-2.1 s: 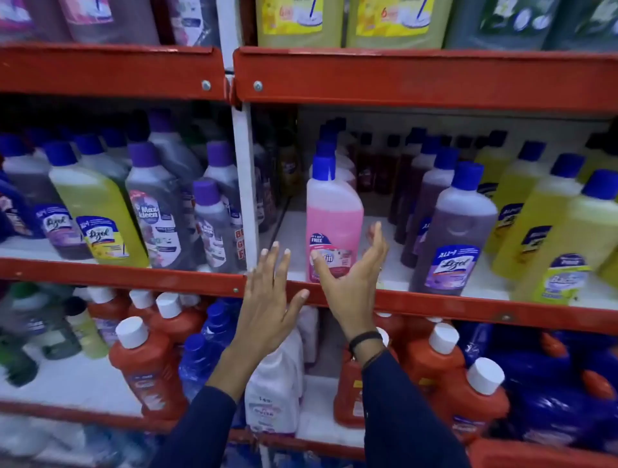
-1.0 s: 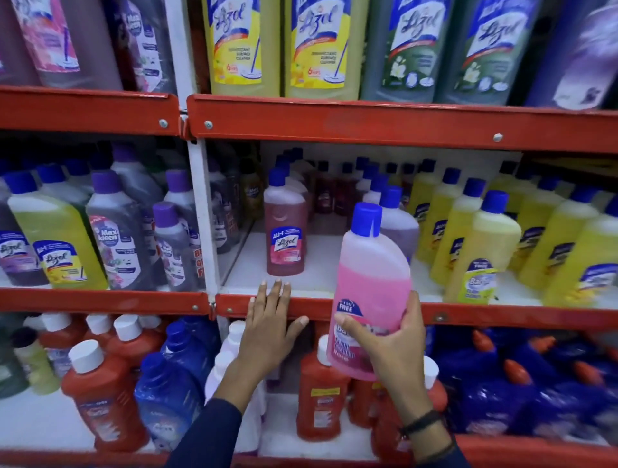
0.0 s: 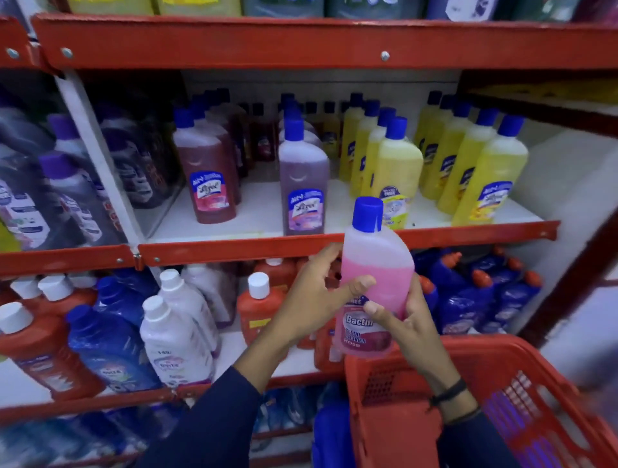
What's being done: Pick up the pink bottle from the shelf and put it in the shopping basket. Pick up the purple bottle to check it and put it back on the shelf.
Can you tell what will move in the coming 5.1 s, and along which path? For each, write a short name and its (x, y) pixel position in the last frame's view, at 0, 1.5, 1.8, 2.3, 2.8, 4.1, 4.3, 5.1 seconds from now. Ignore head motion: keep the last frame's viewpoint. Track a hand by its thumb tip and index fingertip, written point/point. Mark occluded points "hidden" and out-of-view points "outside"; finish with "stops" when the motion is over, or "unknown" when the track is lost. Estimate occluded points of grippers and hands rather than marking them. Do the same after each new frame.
pink Bactin bottle with blue cap: (374, 282) (404, 403) stops
purple Lizol bottle with blue cap: (304, 183) (304, 183) (304, 183) (304, 183) (296, 153) (308, 182) (309, 164) (303, 185)
left hand: (375, 275)/(368, 246) (398, 373)/(387, 352) (316, 270)/(310, 253) (253, 255)/(251, 230) (252, 253)/(251, 231) (253, 255)/(250, 231) (253, 255)/(250, 229) (262, 261)/(251, 233)
right hand: (361, 305)/(381, 264) (418, 396)/(414, 378) (376, 285)/(376, 268) (298, 207)/(316, 179) (280, 186)/(314, 169) (317, 188)/(308, 175) (304, 170)/(321, 152) (301, 205)/(317, 179)

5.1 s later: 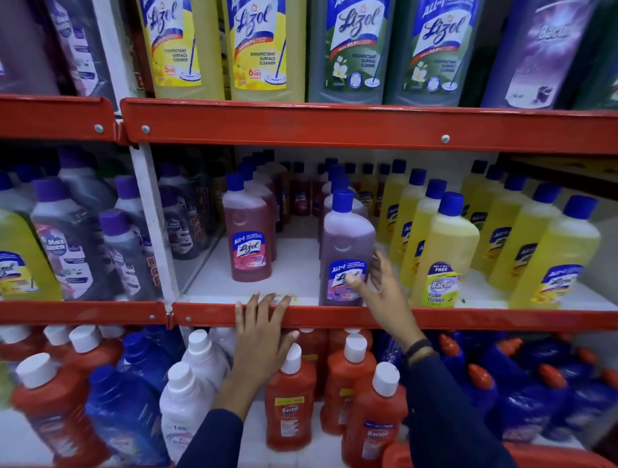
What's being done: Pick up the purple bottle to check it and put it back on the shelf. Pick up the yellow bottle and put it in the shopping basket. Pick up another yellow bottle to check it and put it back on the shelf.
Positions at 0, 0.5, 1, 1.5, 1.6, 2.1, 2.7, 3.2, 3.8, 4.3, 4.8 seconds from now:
yellow Bactin bottle with blue cap: (444, 256) (445, 255) (482, 242) (470, 313) (464, 320) (485, 336) (553, 454) outside outside outside hidden
left hand: (297, 331)/(287, 299) (329, 331)/(307, 300) (335, 327)/(307, 300) (329, 336)/(307, 301) (329, 336)/(307, 301) (323, 334)/(309, 297) (541, 426)/(519, 383) outside outside (484, 407)/(470, 392) (438, 325)/(410, 293)
right hand: (346, 277)/(363, 249) (437, 277)/(454, 248) (454, 267)/(492, 234) (431, 342)/(498, 343) (432, 347)/(495, 348) (426, 354)/(499, 350) outside/(505, 404) outside outside outside (551, 283)/(571, 256)

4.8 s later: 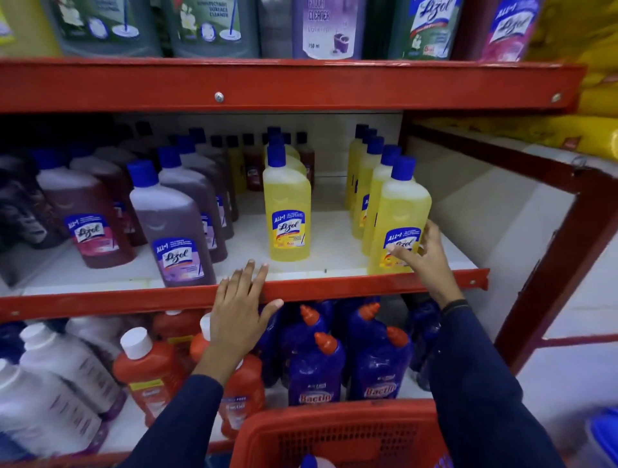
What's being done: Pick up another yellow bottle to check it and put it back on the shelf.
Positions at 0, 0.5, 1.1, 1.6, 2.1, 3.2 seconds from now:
yellow Lizol bottle with blue cap: (399, 220) (393, 209) (350, 247) (372, 244) (395, 240) (404, 216)
right hand: (388, 248)/(413, 218) (364, 230)/(400, 210) (324, 283)/(376, 269) unknown

